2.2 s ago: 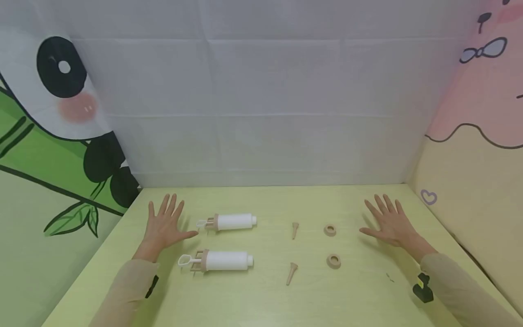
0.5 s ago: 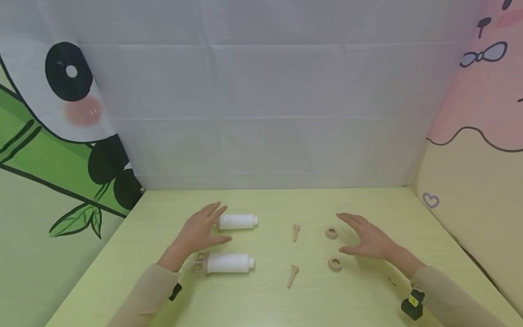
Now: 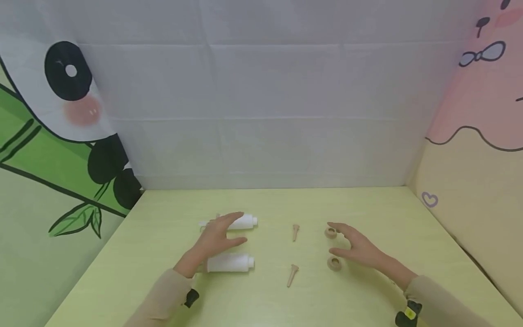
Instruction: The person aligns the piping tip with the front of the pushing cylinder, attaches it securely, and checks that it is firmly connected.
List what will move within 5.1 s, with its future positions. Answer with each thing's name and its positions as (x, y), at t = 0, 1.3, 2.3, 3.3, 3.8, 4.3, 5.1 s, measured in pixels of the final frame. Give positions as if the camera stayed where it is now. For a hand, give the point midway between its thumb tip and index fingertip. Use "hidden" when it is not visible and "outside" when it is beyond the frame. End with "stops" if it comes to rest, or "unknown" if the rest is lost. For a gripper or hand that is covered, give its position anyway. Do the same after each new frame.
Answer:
long beige piping tip: (293, 274) (293, 274) (292, 276) (287, 260) (282, 259) (283, 256) (282, 242)
beige coupler ring: (334, 263) (334, 263) (334, 263) (335, 262) (335, 261) (329, 258) (304, 245)
left hand: (238, 226) (286, 259) (288, 269) (278, 250) (272, 250) (271, 248) (269, 238)
right hand: (321, 234) (319, 250) (320, 253) (322, 259) (321, 261) (318, 256) (294, 243)

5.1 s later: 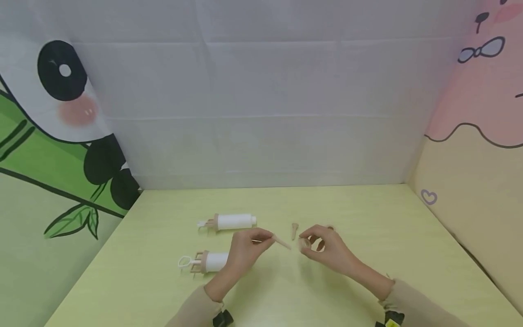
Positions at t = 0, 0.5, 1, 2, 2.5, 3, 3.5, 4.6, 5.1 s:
long beige piping tip: (281, 242) (283, 235) (287, 234) (296, 236) (297, 238) (299, 241) (300, 243) (302, 246) (301, 247)
beige coupler ring: (303, 244) (293, 240) (288, 236) (288, 234) (288, 237) (289, 239) (291, 241) stops
left hand: (268, 237) (269, 232) (272, 233) (278, 239) (278, 241) (280, 243) (267, 242) (209, 256) (210, 260)
right hand: (293, 242) (284, 239) (280, 235) (281, 235) (281, 239) (282, 241) stops

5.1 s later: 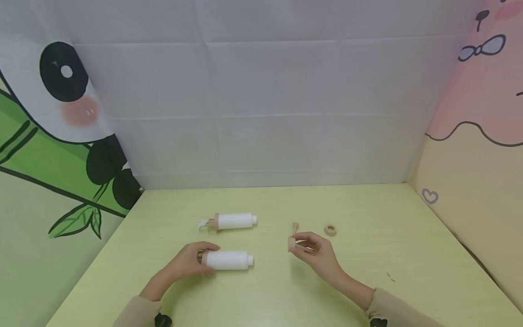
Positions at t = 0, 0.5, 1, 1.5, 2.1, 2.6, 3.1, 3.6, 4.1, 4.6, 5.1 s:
white piping cylinder with plunger: (223, 260) (226, 258) (241, 247) (254, 242) (258, 246) (258, 246) (258, 247) (258, 250) (260, 250) (260, 247) (262, 245)
left hand: (211, 259) (214, 257) (227, 247) (239, 245) (243, 247) (244, 249) (243, 249) (243, 250) (245, 249) stops

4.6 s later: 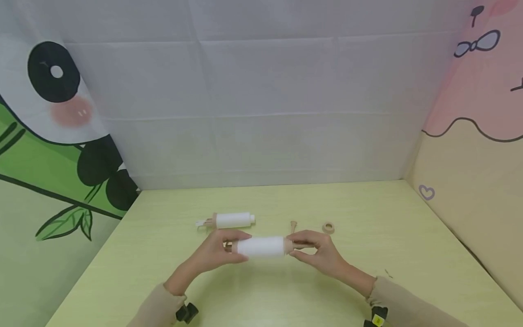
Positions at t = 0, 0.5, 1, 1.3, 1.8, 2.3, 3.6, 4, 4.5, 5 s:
long beige piping tip: (302, 245) (303, 244) (303, 243) (304, 243) (299, 245) (303, 235) stops
beige coupler ring: (288, 245) (291, 244) (290, 243) (291, 243) (287, 245) (291, 236) stops

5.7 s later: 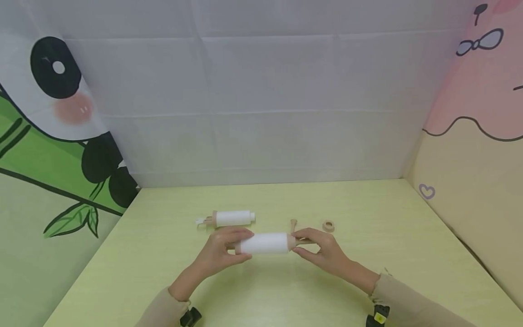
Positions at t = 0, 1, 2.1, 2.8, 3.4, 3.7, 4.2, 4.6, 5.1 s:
white piping cylinder with plunger: (259, 243) (260, 242) (260, 245) (256, 248) (232, 252) (216, 256) (209, 257) stops
long beige piping tip: (304, 242) (305, 241) (304, 243) (300, 245) (274, 248) (256, 253) (248, 258) stops
beige coupler ring: (292, 242) (291, 241) (292, 244) (287, 247) (262, 249) (245, 253) (237, 257) stops
left hand: (244, 246) (245, 245) (245, 248) (246, 250) (222, 252) (206, 255) (199, 256) stops

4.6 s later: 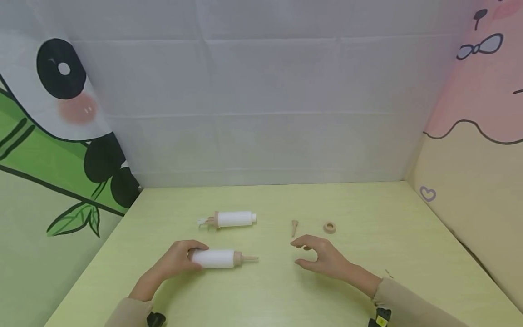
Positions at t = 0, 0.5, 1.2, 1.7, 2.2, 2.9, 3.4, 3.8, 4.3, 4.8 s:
long beige piping tip: (294, 227) (294, 227) (294, 227) (294, 227) (294, 227) (295, 229) (294, 231) (293, 228) (290, 218) (278, 225)
left hand: (200, 258) (202, 256) (233, 230) (275, 216) (286, 218) (288, 224) (286, 223) (285, 217) (279, 209) (266, 217)
right hand: (286, 252) (287, 253) (298, 244) (310, 232) (313, 229) (313, 230) (314, 229) (317, 226) stops

